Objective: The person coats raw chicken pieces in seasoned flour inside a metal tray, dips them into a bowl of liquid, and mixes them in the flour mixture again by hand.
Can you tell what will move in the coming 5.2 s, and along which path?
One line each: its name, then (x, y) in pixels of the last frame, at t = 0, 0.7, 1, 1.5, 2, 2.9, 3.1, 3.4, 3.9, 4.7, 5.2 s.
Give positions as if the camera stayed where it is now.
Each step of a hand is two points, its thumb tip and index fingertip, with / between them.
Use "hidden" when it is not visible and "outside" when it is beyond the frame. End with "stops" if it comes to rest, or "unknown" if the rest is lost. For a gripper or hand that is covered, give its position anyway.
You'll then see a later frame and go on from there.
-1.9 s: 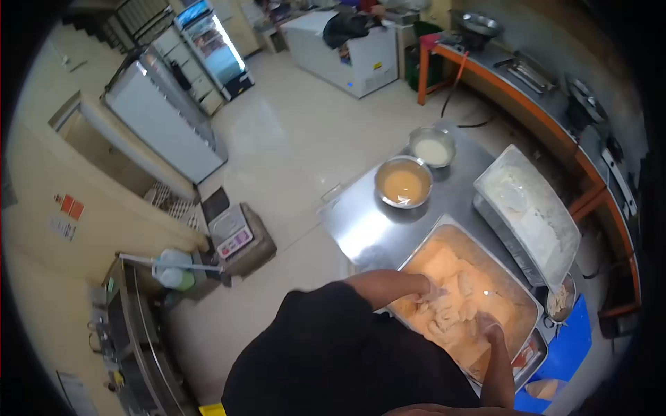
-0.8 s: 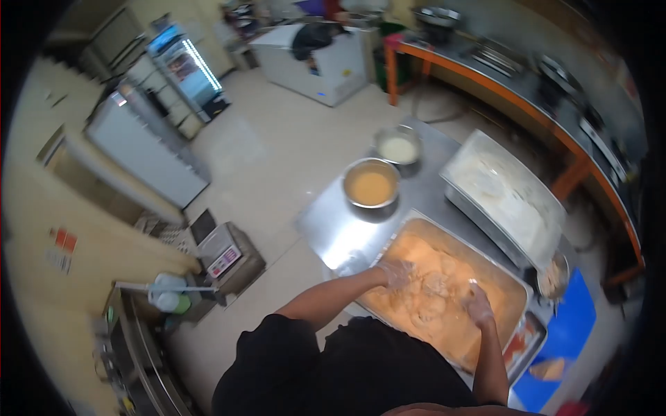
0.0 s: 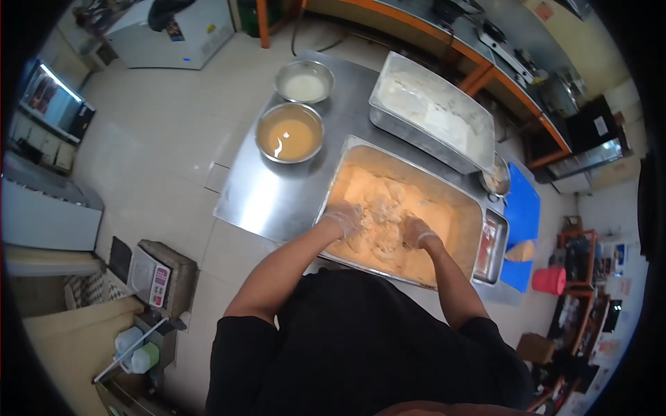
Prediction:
left hand: (357, 219)/(355, 215) (359, 225)/(363, 219) (369, 235)/(372, 220) (373, 231)/(368, 221) (368, 209)/(359, 206) (393, 226)/(394, 225) (394, 213)/(394, 215) (421, 201)/(419, 201) (424, 218)/(422, 217) (367, 235)/(366, 217) (378, 239)/(374, 231)
right hand: (402, 235)/(407, 228) (422, 223)/(429, 221) (409, 221)/(409, 211) (406, 234)/(402, 222) (416, 230)/(416, 224) (389, 242)/(388, 235) (389, 236)/(391, 224) (397, 232)/(396, 221) (407, 227)/(410, 223) (429, 232)/(433, 224) (430, 229)/(431, 219)

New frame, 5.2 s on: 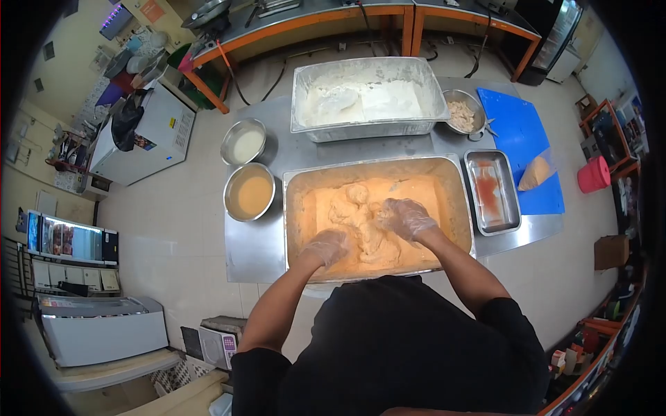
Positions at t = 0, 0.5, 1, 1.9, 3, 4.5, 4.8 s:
large handful of chicken pieces: hidden hidden hidden hidden (371, 207) (253, 207) (223, 196)
left hand: (346, 249)/(342, 243) (360, 233)/(359, 231) (359, 202)/(360, 190) (357, 229)/(357, 236) (362, 228)/(355, 223) (304, 263)/(307, 262) (308, 263)/(310, 262)
right hand: (388, 219)/(389, 207) (367, 242)/(367, 228) (378, 231)/(376, 218) (368, 238)/(369, 227) (378, 213)/(374, 201) (261, 221)/(248, 199) (230, 202)/(221, 190)

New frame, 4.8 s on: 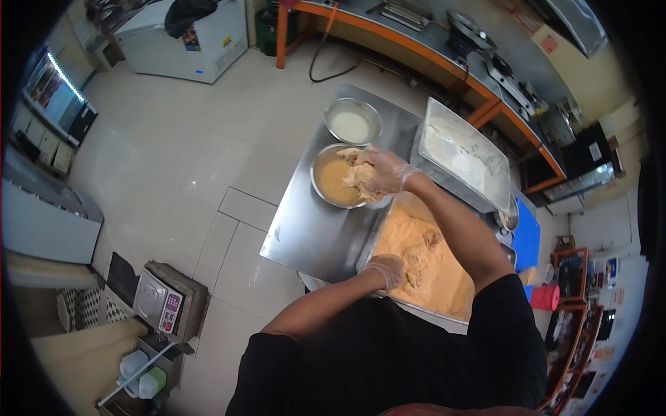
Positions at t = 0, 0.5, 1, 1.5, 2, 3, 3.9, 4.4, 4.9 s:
large handful of chicken pieces: (360, 173) (342, 178) (344, 178) (359, 158) (357, 170) (390, 238) stops
left hand: (395, 278)/(391, 277) (407, 272)/(402, 270) (405, 276)/(403, 274) (410, 272)/(403, 272) (411, 271)/(402, 270) (409, 280)/(402, 276) (451, 249)/(442, 244) (413, 281)/(401, 269) (441, 269)/(436, 263)
right hand: (369, 185)/(361, 165) (349, 187)/(341, 177) (351, 187)/(340, 175) (367, 164)/(353, 151) (353, 179)/(335, 163) (423, 239)/(422, 227) (451, 245)/(449, 241) (439, 257)/(439, 255) (439, 259)/(440, 255)

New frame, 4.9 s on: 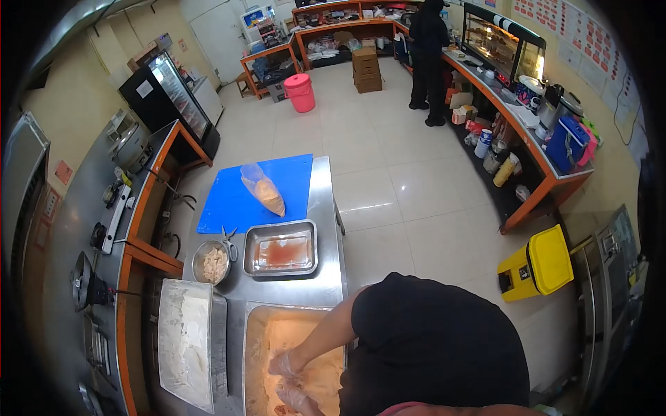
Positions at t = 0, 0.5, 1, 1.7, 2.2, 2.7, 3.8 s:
small handful of chicken pieces: hidden hidden hidden (285, 375) (303, 359) (290, 330) outside
left hand: (297, 380)/(294, 383) (323, 386)/(317, 387) (322, 380)/(316, 381) (282, 378)/(281, 380) (287, 413)/(287, 412) outside outside
right hand: (290, 373)/(285, 370) (290, 372)/(285, 369) (288, 359)/(285, 357) (299, 375)/(280, 373) (296, 365)/(292, 366) (288, 337)/(285, 341) outside

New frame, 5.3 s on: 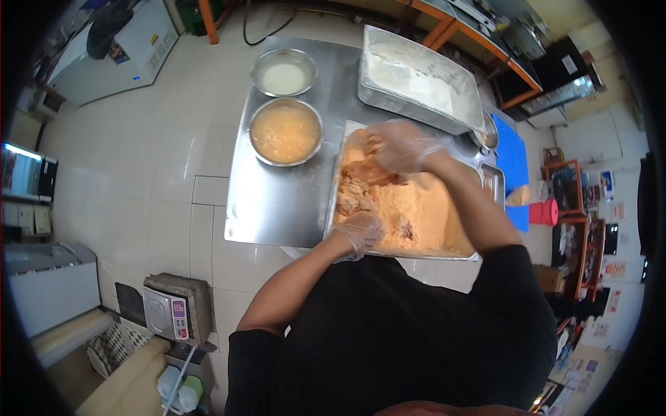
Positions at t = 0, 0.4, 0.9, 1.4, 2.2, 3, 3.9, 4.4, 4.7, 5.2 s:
small handful of chicken pieces: (374, 161) (360, 174) (360, 174) (360, 174) (360, 174) hidden hidden hidden hidden hidden
chicken piece: (404, 229) (404, 229) (406, 223) (410, 227) (463, 198) (290, 133) (285, 120) (373, 153) (357, 179) (357, 179)
left hand: (383, 234)/(372, 235) (399, 229)/(388, 233) (415, 212)/(407, 220) (399, 216)/(392, 222) (385, 220)/(379, 225) (384, 212)/(377, 216) (379, 212)/(374, 217) (386, 239)/(376, 242) (388, 241)/(374, 241) (393, 243)/(381, 238)
right hand: (388, 161)/(372, 151) (405, 178)/(402, 175) (415, 222)/(412, 220) (416, 226)/(415, 225) (474, 195)/(478, 191) (290, 139)/(296, 133) (295, 105)/(297, 99) (391, 145)/(385, 140) (391, 188)/(391, 170) (392, 242)/(388, 238)

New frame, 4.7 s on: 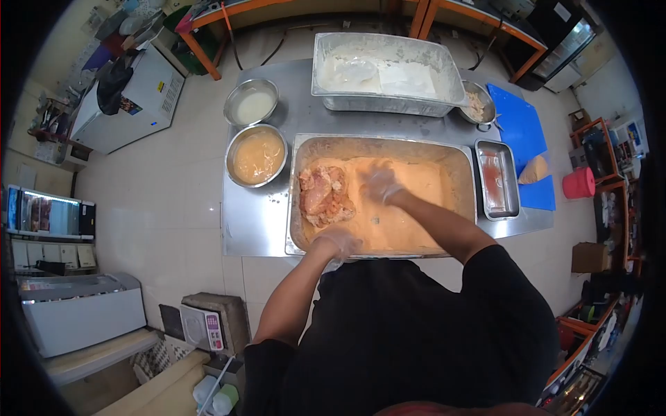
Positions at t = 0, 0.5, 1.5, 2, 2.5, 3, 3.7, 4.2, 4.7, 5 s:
large metal tray of orange seasoned flour: (382, 196) (382, 196) (382, 196) (387, 197) (382, 199) (383, 193) (381, 180) stops
left hand: (358, 244)/(349, 245) (376, 245)/(366, 241) (367, 242)/(361, 237) (342, 225)/(330, 227) (334, 184)/(318, 165) (358, 197)/(341, 201) (330, 219)/(322, 222) (363, 217)/(360, 200) (366, 154)/(359, 164) (350, 213)/(343, 203)
right hand: (364, 188)/(363, 171) (376, 244)/(375, 240) (372, 240)/(374, 239) (325, 171)/(324, 174) (349, 183)/(344, 176) (341, 174)/(345, 174) (349, 233)/(344, 229) (380, 195)/(376, 192) (369, 161)/(370, 163) (398, 178)/(395, 179)

